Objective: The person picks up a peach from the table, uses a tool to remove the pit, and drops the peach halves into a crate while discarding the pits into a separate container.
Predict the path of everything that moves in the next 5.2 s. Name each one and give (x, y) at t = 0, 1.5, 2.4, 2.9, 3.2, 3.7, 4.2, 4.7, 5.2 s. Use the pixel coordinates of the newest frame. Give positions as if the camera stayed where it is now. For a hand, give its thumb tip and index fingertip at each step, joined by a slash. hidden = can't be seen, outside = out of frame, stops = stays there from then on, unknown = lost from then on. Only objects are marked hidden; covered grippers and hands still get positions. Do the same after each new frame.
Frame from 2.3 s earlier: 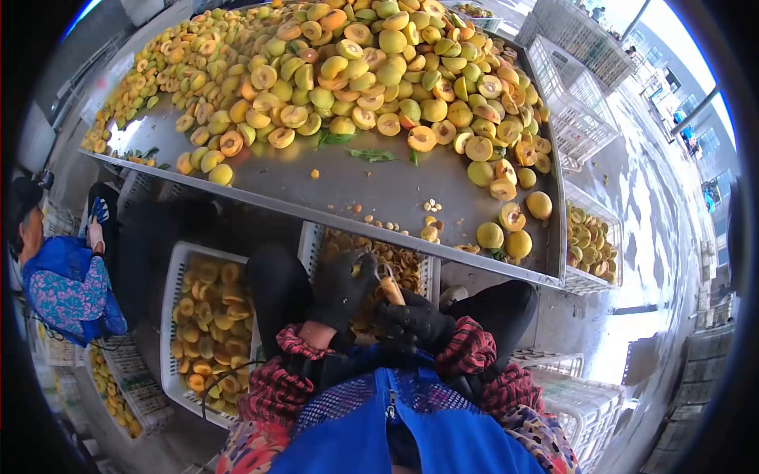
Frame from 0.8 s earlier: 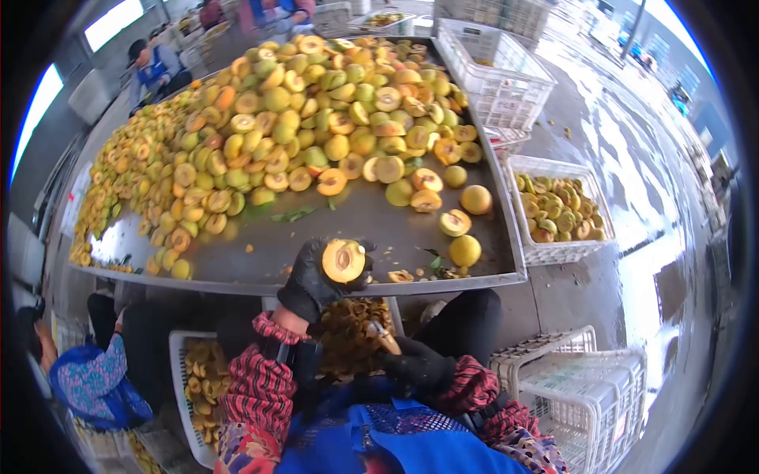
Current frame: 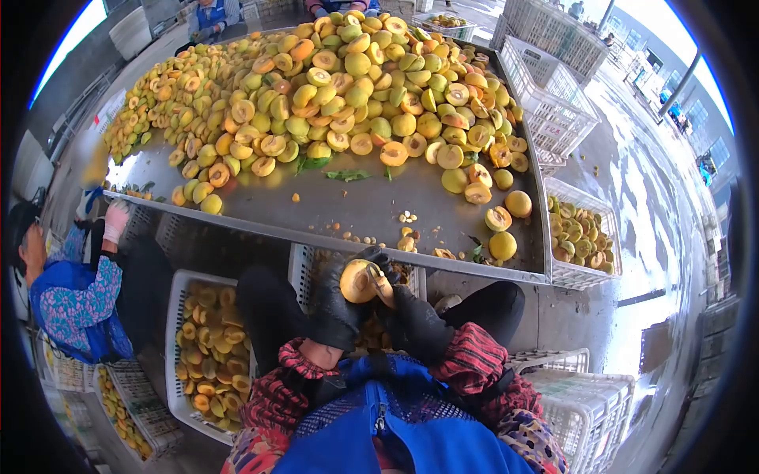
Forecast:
wooden-handled pitting tool: (382, 286) (363, 303) (354, 307) (348, 305) (348, 309) (343, 310) (337, 303) (345, 297) (346, 276)
yellow peach half: (358, 281) (350, 291) (345, 293) (342, 289) (338, 288) (335, 287) (334, 284) (327, 289) hidden
left hand: (353, 265)/(374, 252) (353, 281)/(360, 273) (358, 295)/(357, 286) (336, 276)/(355, 277) (336, 280)/(346, 274) (329, 274)/(346, 273) (322, 268)/(343, 265) (314, 277)/(330, 271) (335, 284)/(343, 276)
right hand: (386, 300)/(375, 297) (364, 317)/(356, 320) (350, 329)/(349, 321) (342, 327)/(342, 323) (348, 325)/(348, 317) (338, 328)/(337, 319) (332, 324)/(333, 317) (346, 312)/(355, 300) (339, 293)/(336, 285)

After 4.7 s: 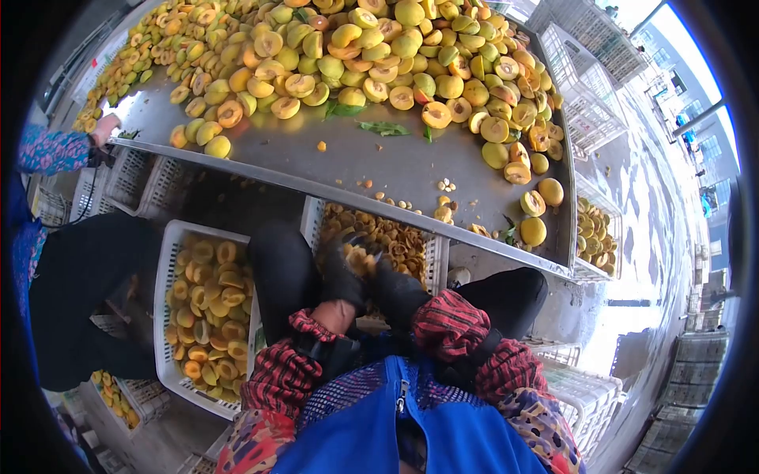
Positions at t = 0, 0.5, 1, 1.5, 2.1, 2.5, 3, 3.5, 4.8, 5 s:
wooden-handled pitting tool: (371, 265) (388, 246) (385, 249) (386, 266) (425, 274) (418, 276) (426, 270) (460, 223) (395, 258) (389, 268)
yellow peach half: (495, 129) (495, 129) (495, 129) (495, 129) (495, 129) (478, 139) (441, 163) (445, 230) (338, 251) (340, 247)
left hand: (341, 241)/(360, 235) (363, 251)/(370, 242) (372, 258)/(375, 256) (193, 268)/(176, 265) (487, 115)/(481, 101) (493, 134)/(498, 123) (429, 138)/(457, 138) (446, 253)/(449, 204) (343, 242)/(351, 212) (347, 239)/(352, 212)
right hand: (372, 283)/(382, 269) (379, 266)/(372, 255) (374, 261)/(372, 258) (383, 293)/(382, 282) (420, 295)/(418, 277) (418, 302)/(411, 265) (438, 291)/(418, 280) (445, 236)/(438, 234) (400, 284)/(391, 273) (390, 298)/(379, 281)

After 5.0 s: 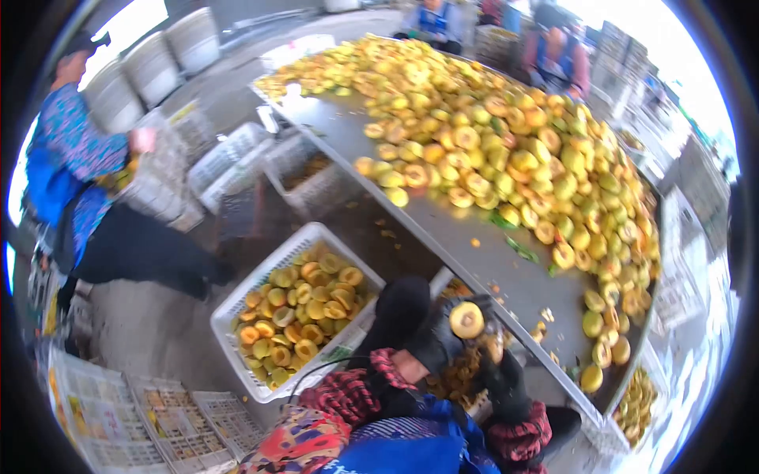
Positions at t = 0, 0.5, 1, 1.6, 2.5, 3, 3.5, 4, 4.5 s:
wooden-handled pitting tool: (496, 347) (486, 345) (484, 340) (473, 348) (467, 356) (467, 352) (463, 355) (470, 358) (464, 363)
yellow peach half: (466, 320) (476, 324) (474, 330) (466, 336) (461, 343) (466, 341) (462, 342) (471, 343) (465, 347)
left hand: (476, 317)/(488, 301) (479, 301)/(501, 300) (465, 300)/(487, 309) (469, 317)/(473, 322) (461, 321)/(470, 329) (476, 326)/(485, 329) (472, 332)/(479, 332) (482, 340)/(488, 336) (476, 325)/(486, 339)
right hand: (486, 367)/(483, 354) (476, 361)/(485, 352) (481, 349)/(480, 347) (470, 367)/(476, 360) (464, 374)/(471, 365) (470, 369)/(472, 364) (461, 373)/(468, 363) (464, 375)/(471, 368) (454, 379)/(453, 373)

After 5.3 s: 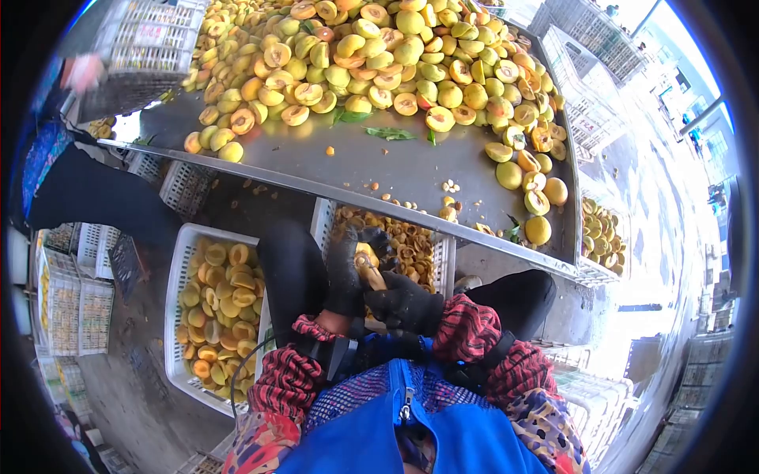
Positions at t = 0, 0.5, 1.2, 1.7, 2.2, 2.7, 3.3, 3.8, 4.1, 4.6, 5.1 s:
wooden-handled pitting tool: (372, 276) (374, 272) (413, 269) (436, 282) (516, 252) (491, 232) (472, 229) (436, 257) (418, 255) (404, 254) (395, 253)
greenish-yellow peach half: (498, 152) (498, 152) (498, 152) (506, 152) (486, 183) (453, 237) (427, 245) (399, 239) (396, 241) (392, 244) (385, 242)
left hand: (349, 241)/(369, 237) (342, 236)/(364, 234) (264, 229)/(257, 216) (520, 142)/(499, 140) (505, 177)/(505, 160) (468, 217)/(472, 210) (436, 237)/(447, 222) (387, 211)/(416, 200) (382, 213)/(413, 203) (392, 231)/(406, 223) (374, 229)/(391, 224)
right hand: (367, 297)/(366, 295) (366, 293)/(361, 285) (407, 287)/(403, 289) (432, 299)/(426, 295) (504, 266)/(501, 251) (474, 253)/(479, 229) (454, 252)/(448, 230) (444, 264)/(429, 258) (419, 275)/(410, 271) (394, 278)/(393, 250) (389, 287)/(389, 239)

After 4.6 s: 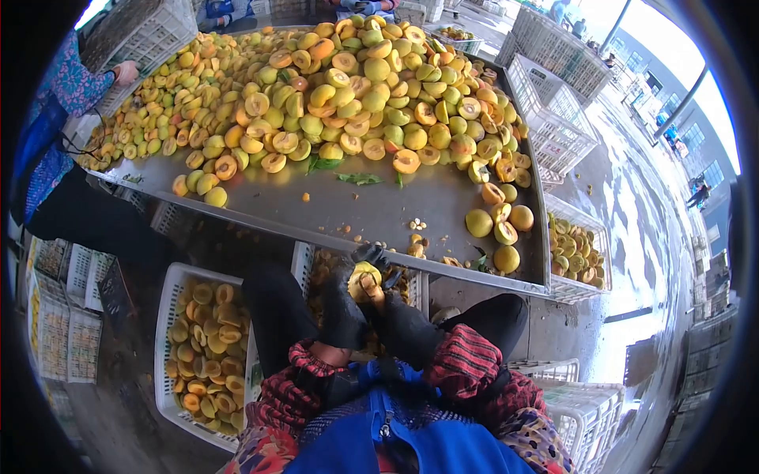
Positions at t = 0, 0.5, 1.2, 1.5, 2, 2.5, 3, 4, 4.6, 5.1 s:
wooden-handled pitting tool: (372, 289) (365, 289) (365, 307) (368, 314) (364, 310) (353, 306) (363, 317) (356, 303) (387, 312) (397, 321)
greenish-yellow peach half: (363, 281) (357, 279) (359, 292) (363, 301) (360, 292) (352, 289) (358, 301) (344, 290) hidden hidden
left hand: (360, 269)/(372, 261) (345, 268)/(360, 263) (360, 292)/(359, 280) (359, 299)/(360, 286) (359, 290)/(363, 277) (348, 282)/(352, 270) (368, 300)/(373, 290) (327, 275)/(346, 272) (213, 295)/(208, 282) (494, 222)/(491, 201)
right hand: (365, 310)/(363, 286) (362, 319)/(359, 277) (365, 331)/(372, 317) (371, 338)/(374, 327) (360, 318)/(357, 327) (350, 334)/(351, 326) (362, 337)/(363, 332) (353, 321)/(362, 310) (385, 327)/(380, 331) (388, 346)/(389, 332)

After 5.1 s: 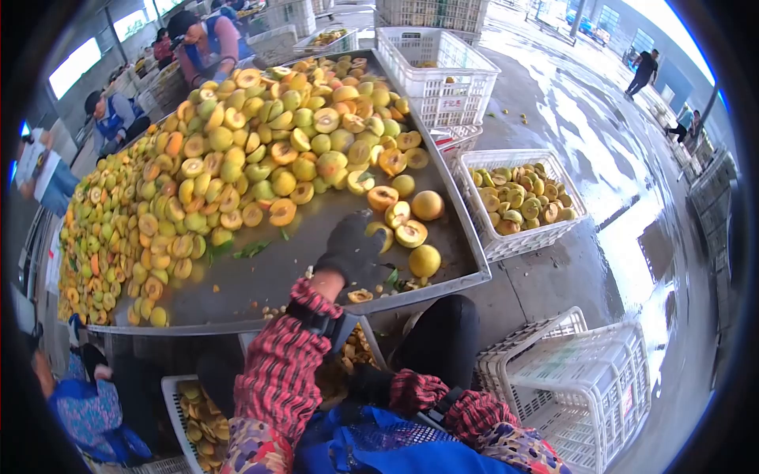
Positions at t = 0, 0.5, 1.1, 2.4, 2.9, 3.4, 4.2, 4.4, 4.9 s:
wooden-handled pitting tool: (345, 364) (342, 356) (297, 357) (297, 369) (269, 363) (281, 365) (309, 374) (320, 369) hidden
large yellow-green peach half: (378, 236) (323, 261) (283, 347) (296, 350) (285, 336) (291, 348) hidden hidden hidden
left hand: (377, 238)/(367, 215) (310, 241)/(338, 239) (256, 333)/(279, 318) (266, 342)/(278, 334) (265, 339)/(267, 321) (261, 349)/(277, 336) (180, 383)/(176, 373) (278, 315)/(275, 296) (426, 234)/(407, 231)
right hand: (345, 391)/(343, 376) (343, 379)/(338, 365) (304, 379)/(298, 368) (300, 395)/(296, 380) (284, 375)/(271, 388) (295, 377)/(285, 390) (305, 388)/(309, 391) (316, 385)/(318, 389) (354, 391)/(339, 373)

